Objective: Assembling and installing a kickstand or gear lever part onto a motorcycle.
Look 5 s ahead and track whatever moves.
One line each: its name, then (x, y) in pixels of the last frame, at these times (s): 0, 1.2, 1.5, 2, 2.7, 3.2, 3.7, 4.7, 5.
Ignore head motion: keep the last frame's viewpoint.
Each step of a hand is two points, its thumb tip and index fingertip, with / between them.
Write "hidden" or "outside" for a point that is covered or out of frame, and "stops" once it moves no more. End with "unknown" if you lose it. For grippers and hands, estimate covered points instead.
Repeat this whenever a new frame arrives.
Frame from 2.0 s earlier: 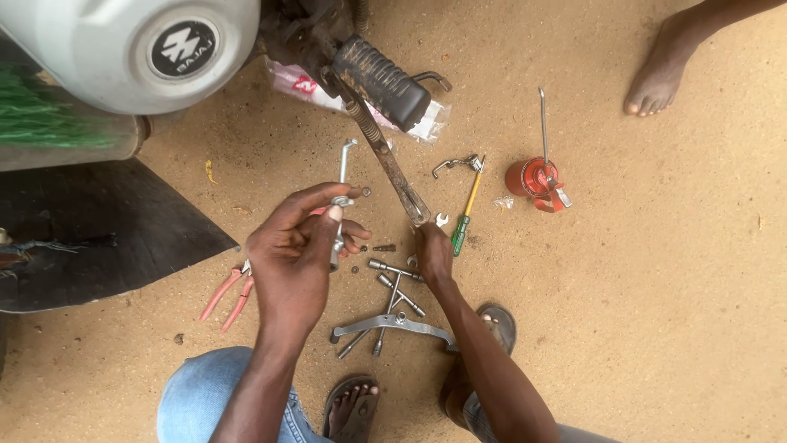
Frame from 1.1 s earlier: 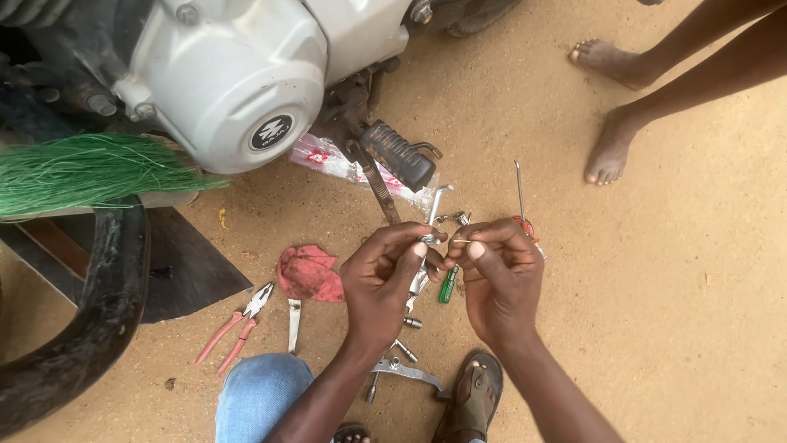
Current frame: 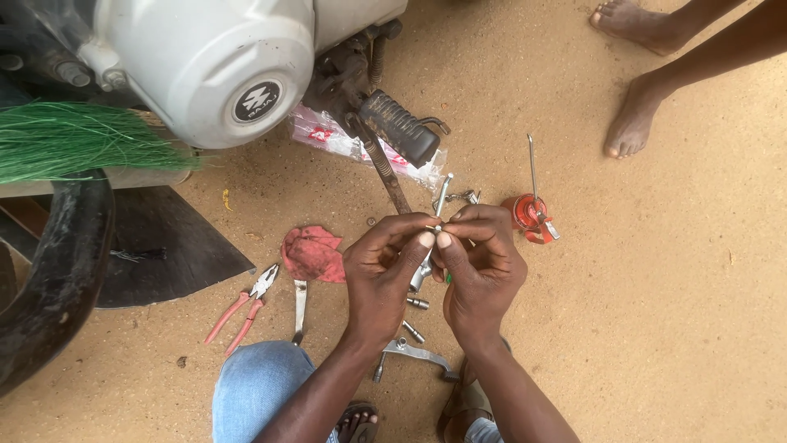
silver gear lever linkage with rod: (433, 234) (425, 241) (424, 237) (422, 237) (415, 242) (408, 239) (413, 240) (413, 248) (412, 246)
small metal cotter pin: (440, 228) (431, 239) (431, 237) (427, 237) hidden hidden hidden hidden hidden
left hand: (430, 239)/(430, 218) (418, 251)/(423, 237) (417, 249)/(418, 242) (417, 248)/(419, 240) (405, 243)/(409, 239) (408, 243)/(408, 238) (400, 235)/(402, 237) stops
right hand: (442, 238)/(445, 233) (438, 247)/(436, 244) (438, 246)/(438, 245) (437, 243)/(440, 243) (421, 249)/(429, 229) (410, 254)/(416, 229) (404, 250)/(412, 227) stops

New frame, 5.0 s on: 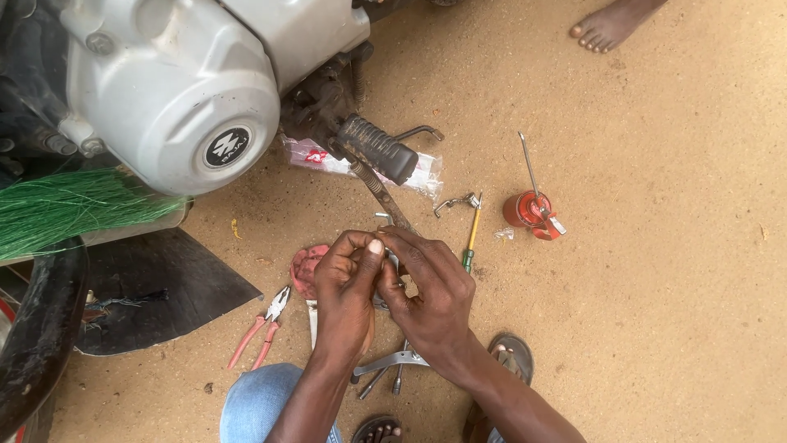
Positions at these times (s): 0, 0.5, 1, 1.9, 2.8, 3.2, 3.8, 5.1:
silver gear lever linkage with rod: (390, 258) (389, 258) (388, 258) (384, 257) (437, 267) (433, 252) (419, 247) (449, 233)
left hand: (378, 246)/(387, 250) (382, 245)/(389, 246) (382, 238)/(391, 244) (379, 243)/(388, 246) (429, 282)/(436, 265) (428, 265)/(426, 232) (422, 264)/(421, 224) (420, 262)/(416, 226)
right hand: (379, 265)/(383, 236) (396, 255)/(388, 230) (390, 257)/(388, 228) (394, 261)/(387, 235) (448, 252)/(440, 246) (454, 241)/(449, 234) (437, 247)/(439, 235) (475, 256)/(447, 229)

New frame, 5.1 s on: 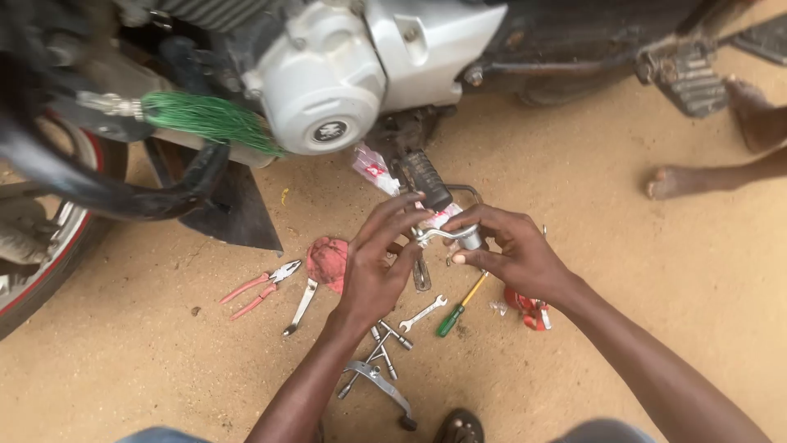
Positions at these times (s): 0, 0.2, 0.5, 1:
silver gear lever linkage with rod: (445, 235) (450, 240) (436, 244) (428, 253)
left hand: (415, 246)/(426, 216) (413, 255)/(422, 238) (407, 274)/(412, 255) (399, 274)/(401, 253)
right hand: (455, 262)/(445, 233) (467, 262)/(453, 235) (457, 261)/(437, 221) (471, 246)/(434, 232)

